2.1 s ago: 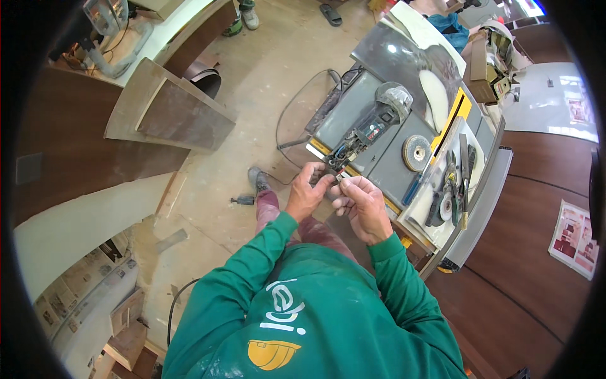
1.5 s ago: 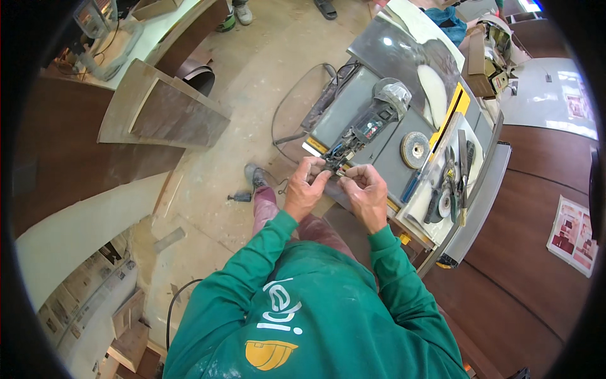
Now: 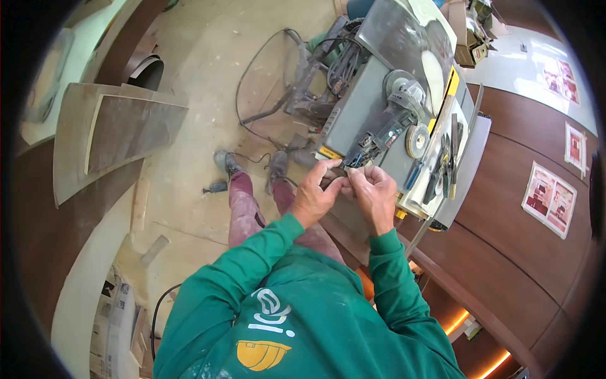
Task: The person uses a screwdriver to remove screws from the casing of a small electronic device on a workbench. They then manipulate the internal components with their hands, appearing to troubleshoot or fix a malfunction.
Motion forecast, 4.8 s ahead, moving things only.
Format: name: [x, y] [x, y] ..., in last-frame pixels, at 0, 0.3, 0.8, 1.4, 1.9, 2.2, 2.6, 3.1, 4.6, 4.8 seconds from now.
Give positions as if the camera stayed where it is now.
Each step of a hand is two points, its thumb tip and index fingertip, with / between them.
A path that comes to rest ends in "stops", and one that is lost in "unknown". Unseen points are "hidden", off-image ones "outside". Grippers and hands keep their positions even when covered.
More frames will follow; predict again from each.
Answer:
left hand: [340, 179]/[336, 159] [338, 178]/[334, 158] [329, 171]/[317, 152] [325, 168]/[316, 161] [333, 170]/[327, 150] [337, 175]/[333, 155] stops

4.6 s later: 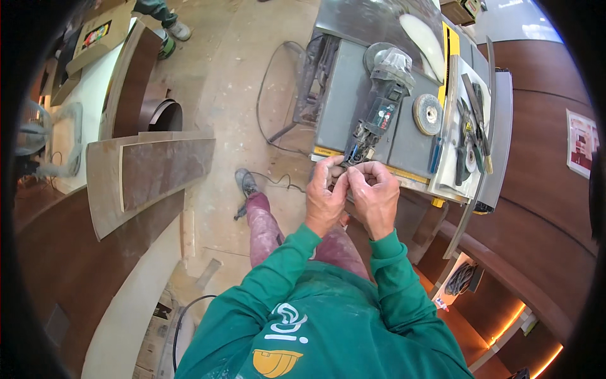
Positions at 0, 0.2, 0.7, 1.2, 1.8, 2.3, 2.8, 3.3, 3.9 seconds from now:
black power cord with wire ends: [344, 171] [344, 171] [343, 171] [344, 172] [345, 172] [345, 177] [343, 185] [346, 177] [348, 176]
left hand: [346, 174]/[339, 156] [345, 177]/[338, 154] [344, 177]/[335, 161] [345, 181]/[340, 170] [347, 180]/[342, 168] [344, 189]/[343, 177] [336, 193]/[346, 187] [345, 179]/[347, 178] [347, 179]/[346, 180]

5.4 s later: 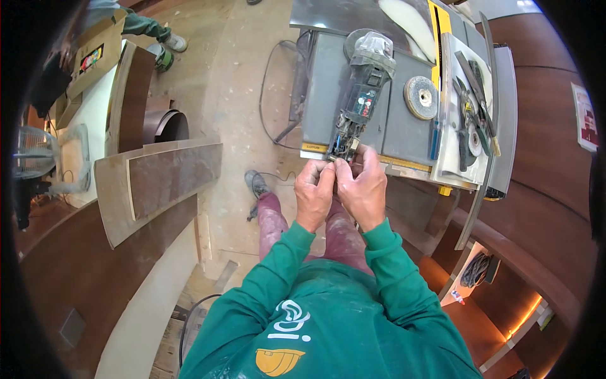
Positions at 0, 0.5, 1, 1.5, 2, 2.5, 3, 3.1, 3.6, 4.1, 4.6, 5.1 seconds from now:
left hand: [330, 166]/[331, 170] [326, 164]/[320, 148] [324, 154]/[321, 148] [327, 149]/[320, 147] [327, 152]/[321, 147] [330, 156]/[324, 146] stops
right hand: [340, 160]/[352, 154] [339, 157]/[351, 151] [338, 155]/[348, 153] [346, 159]/[347, 151] [338, 153]/[353, 148] [340, 161]/[344, 157] [340, 161]/[344, 157] [341, 161]/[342, 155] [341, 165]/[346, 162] [338, 165]/[341, 160] [348, 156]/[350, 149] [350, 162]/[347, 158]

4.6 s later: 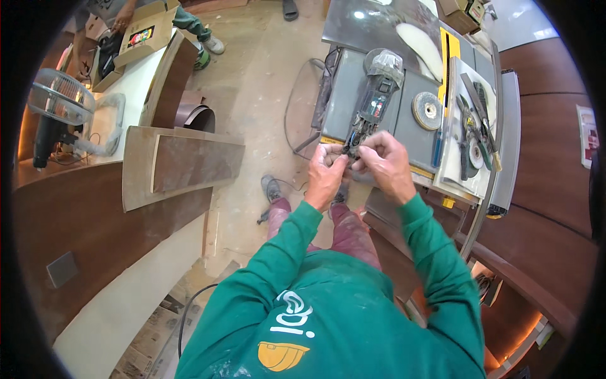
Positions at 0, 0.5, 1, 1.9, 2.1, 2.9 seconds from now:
right hand: [359, 151]/[362, 146] [361, 158]/[359, 156] [356, 155]/[356, 158] [353, 153]/[352, 157] [351, 154]/[353, 161] [354, 154]/[357, 161]

